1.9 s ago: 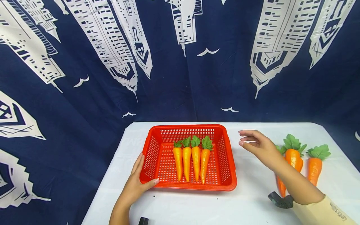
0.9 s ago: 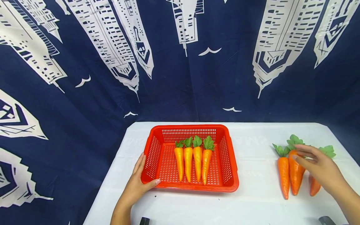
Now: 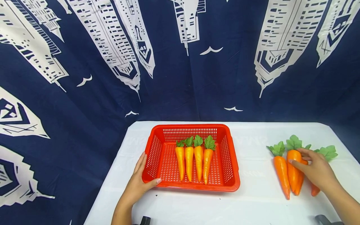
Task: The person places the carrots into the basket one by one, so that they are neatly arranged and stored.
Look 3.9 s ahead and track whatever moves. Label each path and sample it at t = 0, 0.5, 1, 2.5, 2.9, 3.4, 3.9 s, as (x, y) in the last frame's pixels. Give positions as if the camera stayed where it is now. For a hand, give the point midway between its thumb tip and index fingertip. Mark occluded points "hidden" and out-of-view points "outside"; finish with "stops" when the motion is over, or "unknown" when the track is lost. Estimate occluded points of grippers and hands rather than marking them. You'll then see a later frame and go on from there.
orange toy carrot with green leaves: (294, 169) (293, 169) (294, 164) (245, 143) (225, 140) (204, 134) (195, 144)
right hand: (299, 155) (298, 155) (297, 150) (248, 129) (228, 128) (208, 124) (199, 134)

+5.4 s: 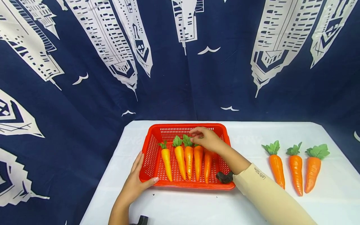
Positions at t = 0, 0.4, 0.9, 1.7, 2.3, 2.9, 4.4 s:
orange toy carrot with green leaves: (277, 171) (277, 171) (277, 171) (277, 171) (277, 171) (279, 171) (259, 150)
right hand: (194, 137) (203, 129) (222, 124) (259, 137) (279, 149) (276, 154) (262, 134)

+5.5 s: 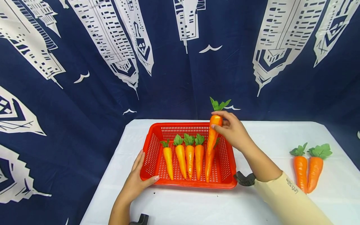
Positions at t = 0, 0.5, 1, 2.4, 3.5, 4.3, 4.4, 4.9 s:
orange toy carrot with green leaves: (214, 133) (200, 137) (194, 150) (199, 161) stops
orange toy carrot with green leaves: (301, 173) (301, 173) (301, 173) (301, 173) (301, 173) (303, 173) (302, 173) (291, 170)
right hand: (215, 119) (202, 124) (196, 140) (208, 126) (266, 137) (306, 153) (304, 154) (290, 160)

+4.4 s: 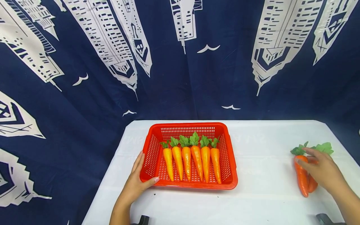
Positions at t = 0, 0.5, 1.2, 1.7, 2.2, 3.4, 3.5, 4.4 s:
orange toy carrot with green leaves: (301, 173) (290, 170) (282, 162) (264, 153) (240, 142) (193, 148) (193, 150) (191, 161)
right hand: (305, 154) (291, 160) (286, 150) (264, 139) (242, 129) (196, 138) (194, 141) (192, 147)

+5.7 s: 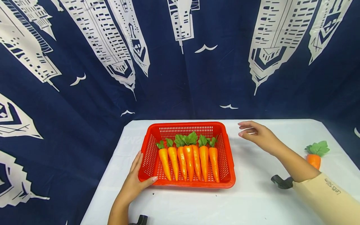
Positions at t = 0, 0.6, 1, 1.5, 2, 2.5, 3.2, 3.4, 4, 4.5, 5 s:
orange toy carrot with green leaves: (314, 162) (314, 162) (314, 162) (311, 169) (311, 169) (297, 157) (258, 141) (247, 138) (218, 132) (203, 140) (199, 156)
right hand: (242, 130) (295, 144) (321, 152) (317, 156) (317, 157) (303, 144) (262, 128) (251, 124) (221, 120) (206, 129) (200, 146)

